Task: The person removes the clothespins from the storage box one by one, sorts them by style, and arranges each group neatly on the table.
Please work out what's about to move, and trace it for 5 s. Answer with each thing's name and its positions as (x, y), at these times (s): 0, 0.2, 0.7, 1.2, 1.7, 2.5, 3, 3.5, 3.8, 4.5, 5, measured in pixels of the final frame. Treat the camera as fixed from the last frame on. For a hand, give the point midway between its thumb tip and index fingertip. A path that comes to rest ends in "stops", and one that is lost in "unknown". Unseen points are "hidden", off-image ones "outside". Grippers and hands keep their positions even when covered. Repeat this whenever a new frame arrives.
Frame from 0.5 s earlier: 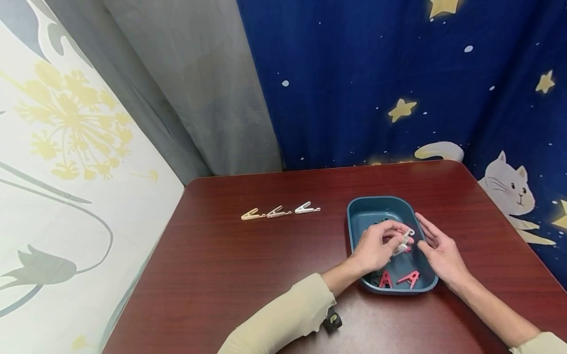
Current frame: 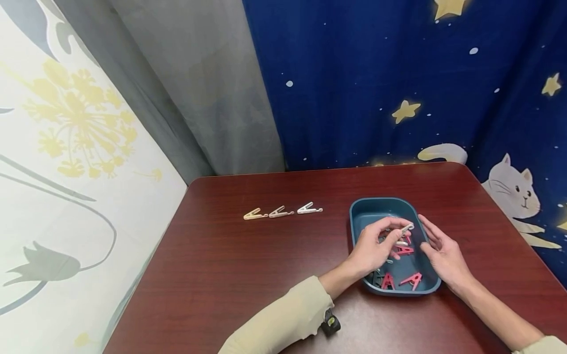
pale gray hooked clothespin: (403, 235) (403, 235) (399, 227) (397, 221) (395, 217) (364, 197) (297, 180) (249, 191) (236, 204) (231, 215) (228, 217)
left hand: (404, 229) (403, 229) (397, 223) (396, 221) (392, 219) (357, 198) (287, 183) (237, 194) (224, 205) (218, 217) (215, 218)

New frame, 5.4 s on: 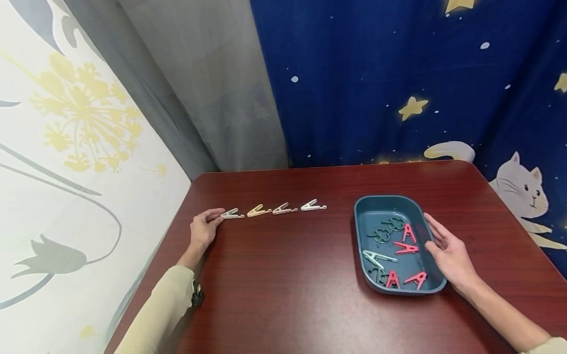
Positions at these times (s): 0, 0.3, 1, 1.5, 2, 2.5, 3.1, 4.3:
left hand: (217, 214) (217, 215) (210, 199) (227, 169) (288, 161) (351, 185) (381, 209) (382, 251)

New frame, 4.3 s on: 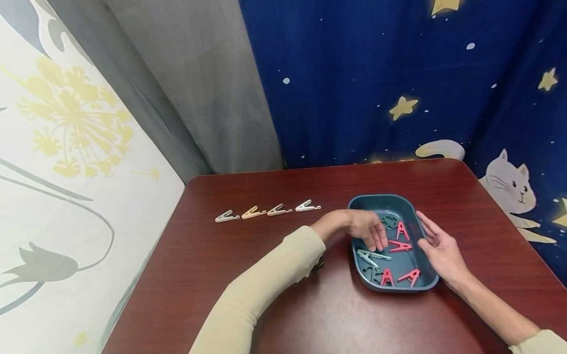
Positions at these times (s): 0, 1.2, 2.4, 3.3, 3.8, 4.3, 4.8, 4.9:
mint green hooked clothespin: (371, 258) (382, 252) (397, 218) (299, 176) (229, 177) (203, 207) (200, 216) (199, 216)
left hand: (376, 250) (388, 253) (388, 217) (290, 178) (219, 180) (189, 212) (185, 219) (185, 220)

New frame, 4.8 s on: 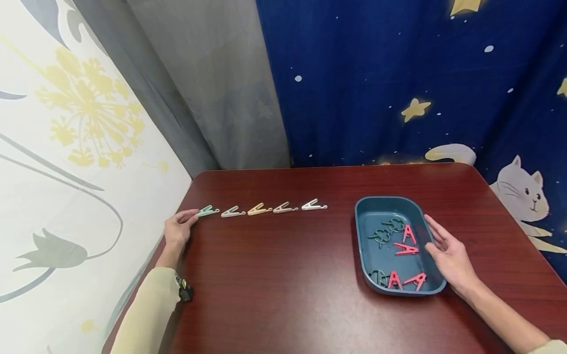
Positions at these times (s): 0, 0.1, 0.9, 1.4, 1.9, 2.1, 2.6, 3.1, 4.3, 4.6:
left hand: (191, 214) (191, 214) (192, 217) (178, 208) (202, 163) (239, 150) (327, 152) (389, 180) (392, 220) (390, 222)

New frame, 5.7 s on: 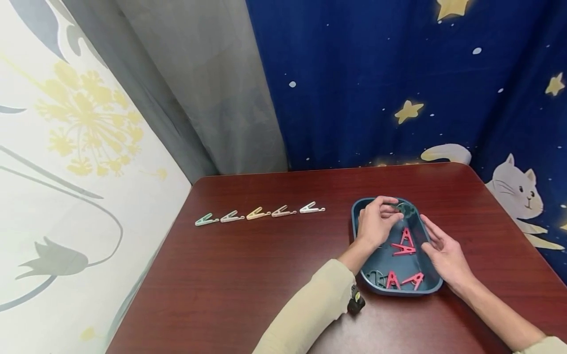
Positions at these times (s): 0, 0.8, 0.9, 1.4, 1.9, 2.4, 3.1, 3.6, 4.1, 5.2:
dark green rounded clip: (405, 209) (351, 188) (339, 194) (316, 219) (310, 228) stops
left hand: (397, 209) (344, 188) (331, 192) (307, 214) (306, 221) (302, 218) (303, 219) (299, 208) (299, 180) (381, 221)

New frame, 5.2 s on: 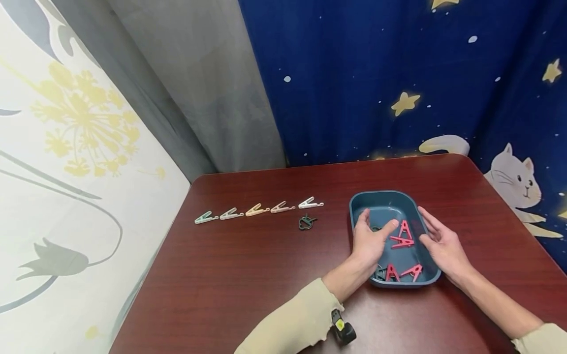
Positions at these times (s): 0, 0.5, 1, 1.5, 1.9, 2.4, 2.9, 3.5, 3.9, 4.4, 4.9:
dark green rounded clip: (377, 230) (385, 227) (388, 228) (392, 228) (394, 228) (389, 234) (390, 232) (394, 227) (394, 215) (386, 194) (324, 181)
left hand: (379, 214) (388, 222) (393, 227) (391, 231) (395, 228) (383, 213) (383, 225) (396, 231) (397, 215) (385, 194) (319, 181)

